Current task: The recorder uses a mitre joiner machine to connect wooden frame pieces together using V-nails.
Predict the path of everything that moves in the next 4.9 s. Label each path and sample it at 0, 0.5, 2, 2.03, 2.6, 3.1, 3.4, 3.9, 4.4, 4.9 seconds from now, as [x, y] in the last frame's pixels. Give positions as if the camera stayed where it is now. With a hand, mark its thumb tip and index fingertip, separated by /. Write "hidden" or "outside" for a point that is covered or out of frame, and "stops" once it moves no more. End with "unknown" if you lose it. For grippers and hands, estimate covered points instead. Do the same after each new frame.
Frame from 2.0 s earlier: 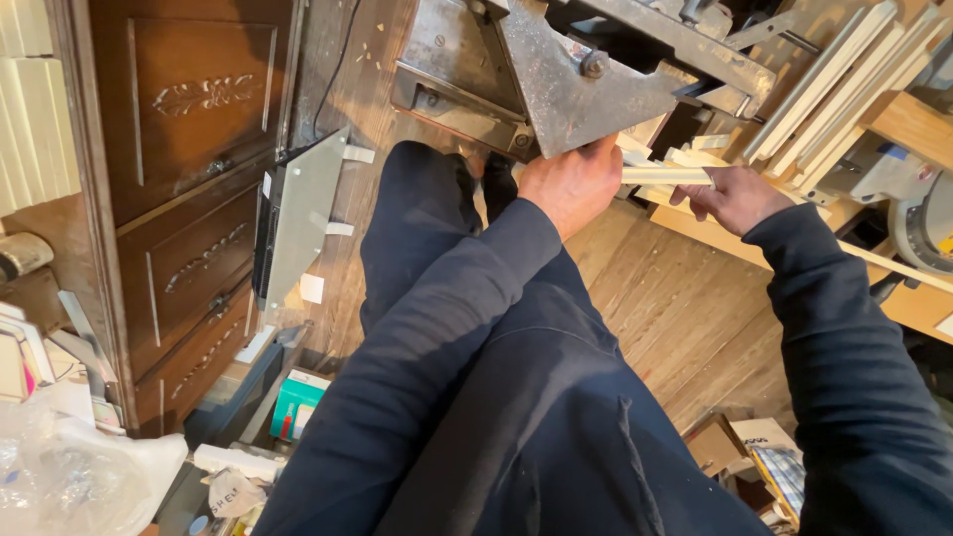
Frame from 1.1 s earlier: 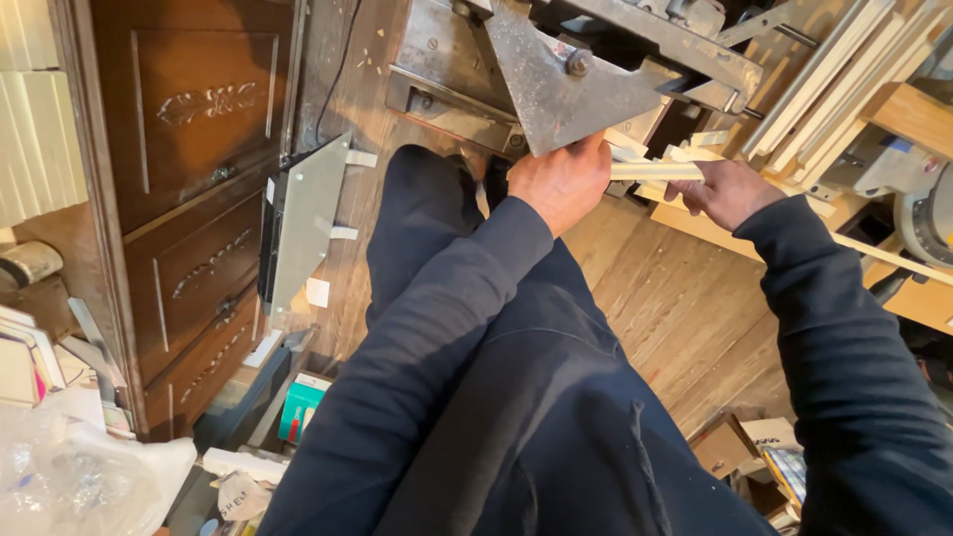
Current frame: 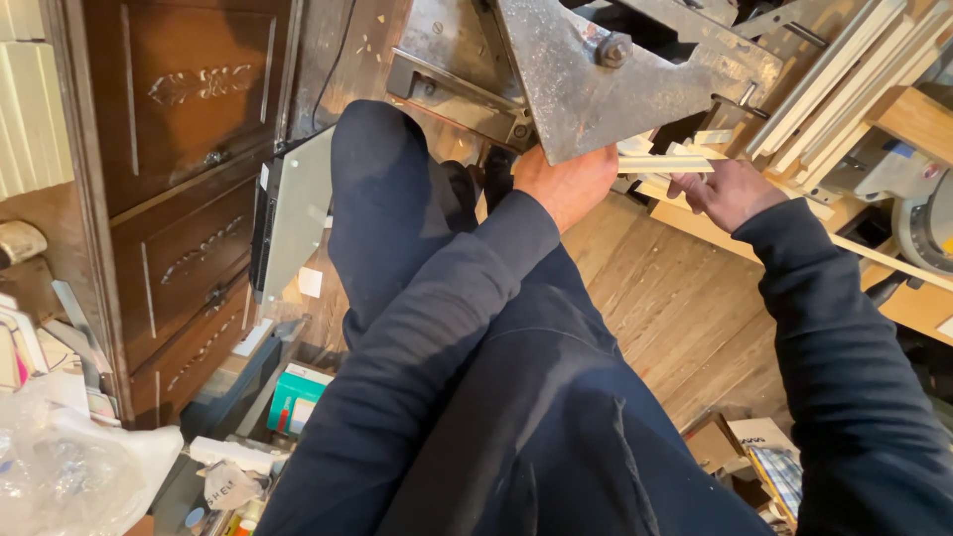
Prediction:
long thin wooden strip: [691, 167] [694, 166] [691, 168] [692, 164] [687, 166] [656, 227] [593, 250] [551, 274] [547, 275] [530, 275]
short mitred wooden piece: [637, 159] [642, 158] [640, 160] [641, 156] [639, 159] [466, 228] [426, 188] [375, 187] [386, 195] [367, 148]
left hand: [597, 156]/[598, 145] [598, 156]/[600, 146] [601, 160]/[594, 151] [601, 159]/[594, 151] [598, 157]/[598, 145] [467, 229]/[477, 207] [435, 210]/[436, 160] [365, 188]/[387, 178] [371, 202]/[397, 185] [392, 191]/[379, 179]
right hand: [681, 174]/[679, 190] [674, 170]/[679, 199] [673, 176]/[677, 201] [673, 174]/[678, 201] [681, 171]/[682, 195] [678, 232]/[669, 264] [615, 253]/[614, 296] [566, 275]/[567, 318] [562, 274]/[566, 317] [556, 266]/[558, 309]

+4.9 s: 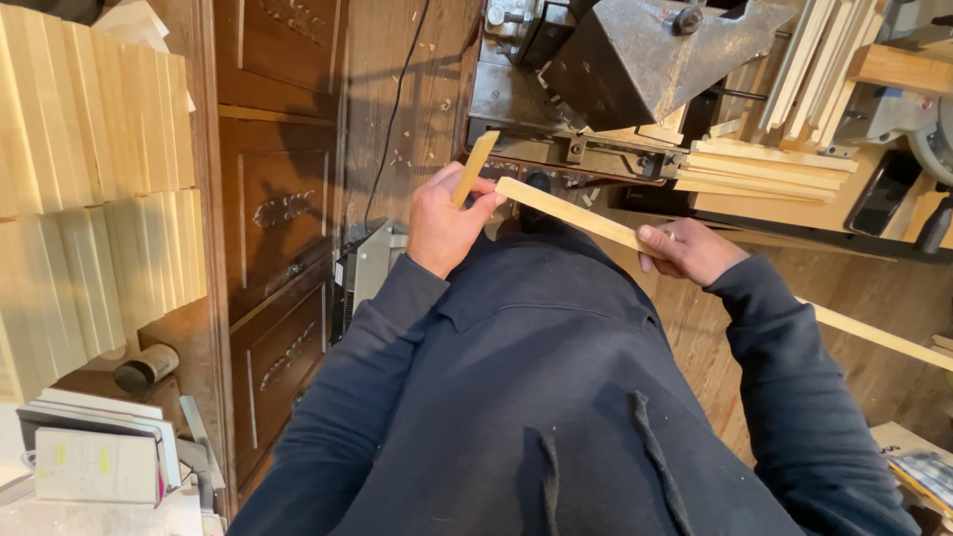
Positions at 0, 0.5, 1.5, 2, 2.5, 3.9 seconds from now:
long thin wooden strip: [625, 237] [615, 234] [690, 140] [686, 127] [759, 130] [738, 121]
short mitred wooden piece: [474, 168] [482, 179] [445, 78] [452, 71] [485, 93] [408, 87]
left hand: [499, 196]/[487, 190] [492, 193]/[480, 187] [440, 98]/[442, 87] [448, 98]/[454, 83] [449, 100]/[447, 95] [462, 95]/[460, 102]
right hand: [640, 230]/[652, 273] [633, 229]/[643, 270] [722, 144]/[737, 148] [685, 121]/[696, 96] [666, 137]/[659, 117] [657, 116]/[650, 97]

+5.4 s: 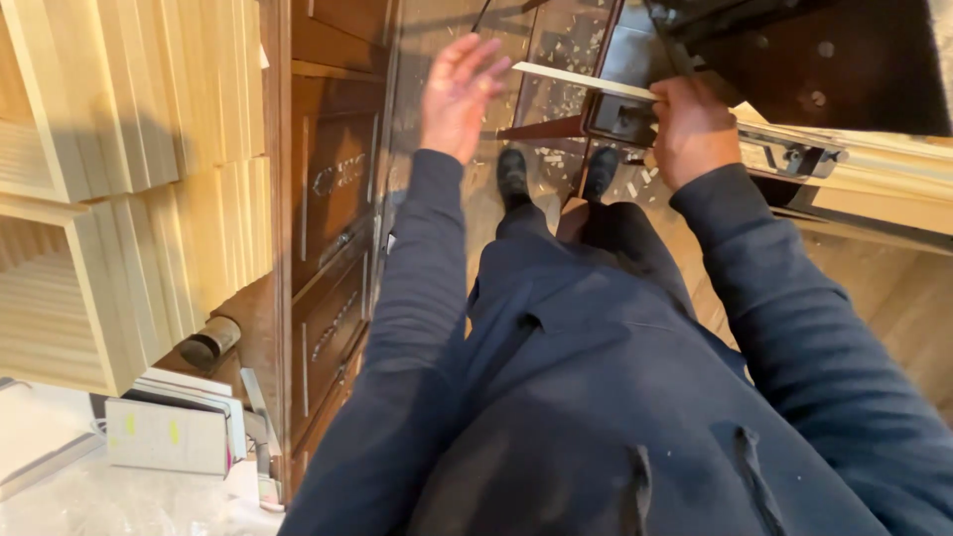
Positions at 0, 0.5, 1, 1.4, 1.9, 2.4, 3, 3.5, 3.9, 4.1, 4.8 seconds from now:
long thin wooden strip: [633, 91] [612, 94] [607, 92] [610, 91] [616, 89] [617, 89] [750, 113] [848, 96] [886, 90] [909, 79] [724, 60]
short mitred wooden piece: hidden hidden hidden hidden hidden hidden hidden hidden [612, 185] [616, 148] [646, 32]
left hand: [494, 84]/[479, 39] [529, 84]/[525, 60] [508, 76]/[503, 61] [514, 80]/[506, 62] [514, 75]/[511, 59] [512, 73]/[509, 62] [485, 68]/[482, 55] [603, 158]/[612, 145] [623, 149]/[634, 132] [607, 153]/[609, 146] [628, 29]/[637, 15]
right hand: [662, 108]/[656, 92] [644, 110]/[644, 98] [642, 108]/[644, 96] [643, 106]/[646, 95] [644, 103]/[647, 92] [644, 103]/[645, 90] [645, 101]/[637, 81] [646, 87]/[648, 81] [644, 87]/[655, 77] [647, 76]/[656, 68] [661, 83]/[652, 48]

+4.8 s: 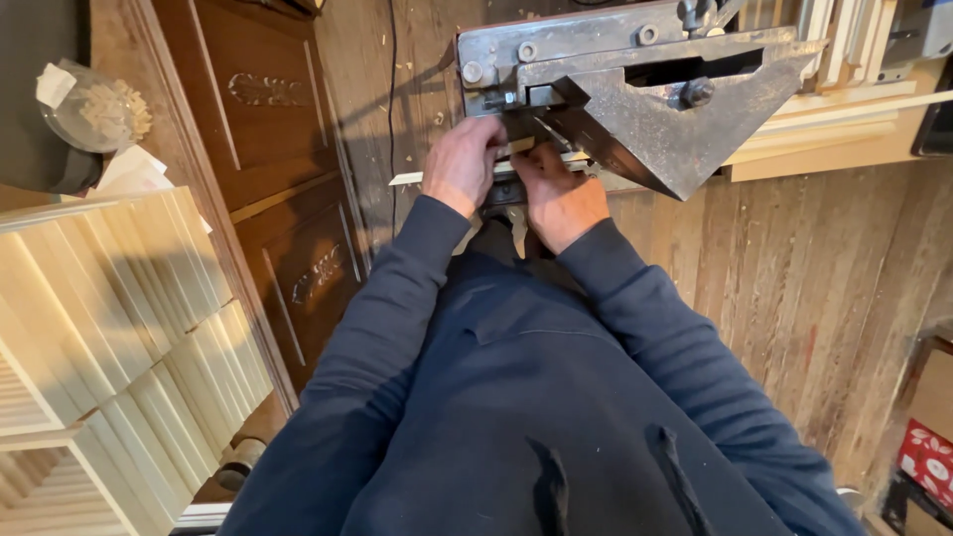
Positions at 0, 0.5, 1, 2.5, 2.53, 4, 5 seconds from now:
short mitred wooden piece: [509, 147] hidden hidden [516, 156] [516, 156] [517, 157] [529, 157]
left hand: [493, 148]/[496, 138] [488, 156]/[498, 151] [502, 156]/[497, 154] [500, 164]/[507, 151] [501, 164]/[507, 151] [503, 163]/[508, 151] [513, 163]/[519, 151]
right hand: [534, 188]/[518, 160] [535, 190]/[517, 156] [536, 189]/[516, 154] [746, 130]/[729, 120] stops

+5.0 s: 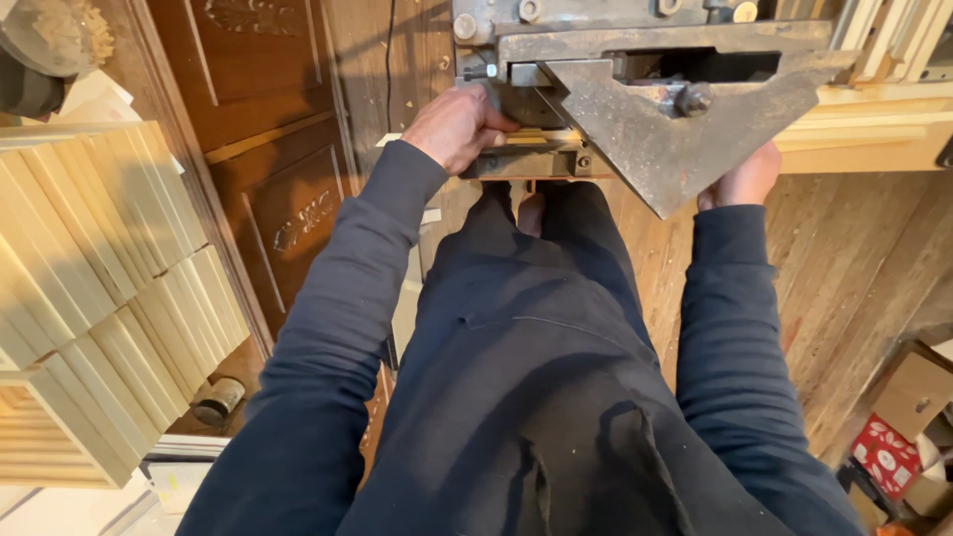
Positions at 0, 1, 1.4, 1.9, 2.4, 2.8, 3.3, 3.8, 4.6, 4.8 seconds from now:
long thin wooden strip: [569, 136] [561, 135] [779, 128] [783, 127] [761, 121] [753, 123] [791, 130] [771, 127] stops
short mitred wooden piece: [518, 134] [536, 133] [540, 135] [534, 139] [539, 137] [544, 132] [546, 135] hidden hidden hidden
small wood offcut: hidden hidden hidden hidden [724, 141] [662, 248] hidden hidden hidden hidden
left hand: [500, 139]/[508, 126] [523, 134]/[534, 127] [526, 134]/[537, 125] [526, 135]/[533, 131] [528, 136]/[538, 125] [528, 134]/[535, 123] [530, 130]/[538, 124] [524, 126]/[531, 120] [538, 119]/[538, 97] [534, 123]/[534, 103]
right hand: [758, 120]/[740, 108] [748, 117]/[738, 133] [765, 110]/[733, 121] [767, 110]/[736, 121] [777, 127]/[740, 145] [659, 259]/[662, 247] [689, 132]/[692, 110] [660, 139]/[664, 109] [658, 150]/[664, 122] [657, 146]/[662, 120]

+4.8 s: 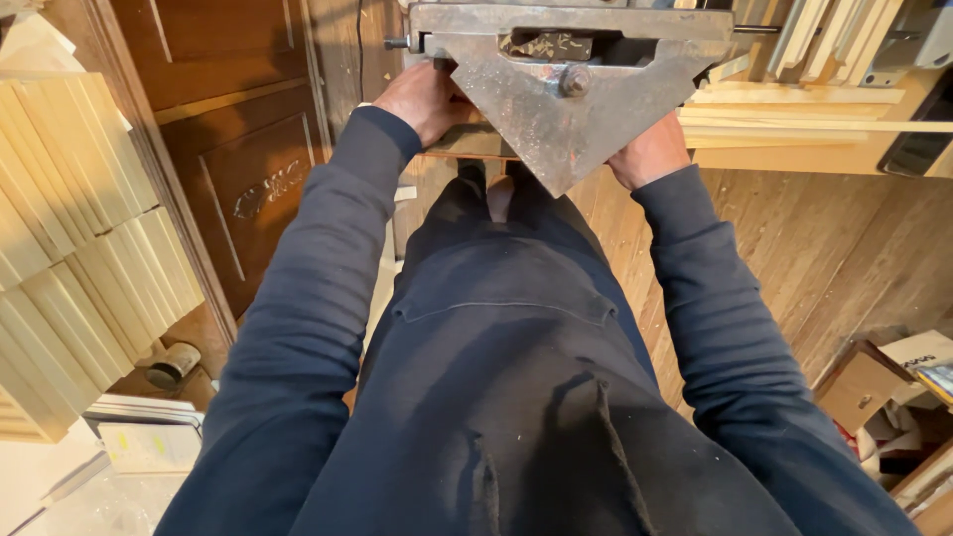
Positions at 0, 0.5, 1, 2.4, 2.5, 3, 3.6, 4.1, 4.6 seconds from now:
long thin wooden strip: [700, 121] [695, 118] [692, 119] [497, 122] [503, 115] stops
short mitred wooden piece: hidden hidden [475, 124] [477, 111] [484, 106] stops
right hand: [593, 136]/[598, 110] [587, 138]/[595, 110] [585, 126]/[593, 100] [590, 121]/[610, 84] [592, 123]/[608, 93] [587, 122]/[596, 90] [591, 125]/[595, 95] [596, 122]/[599, 94] [587, 126]/[612, 90]

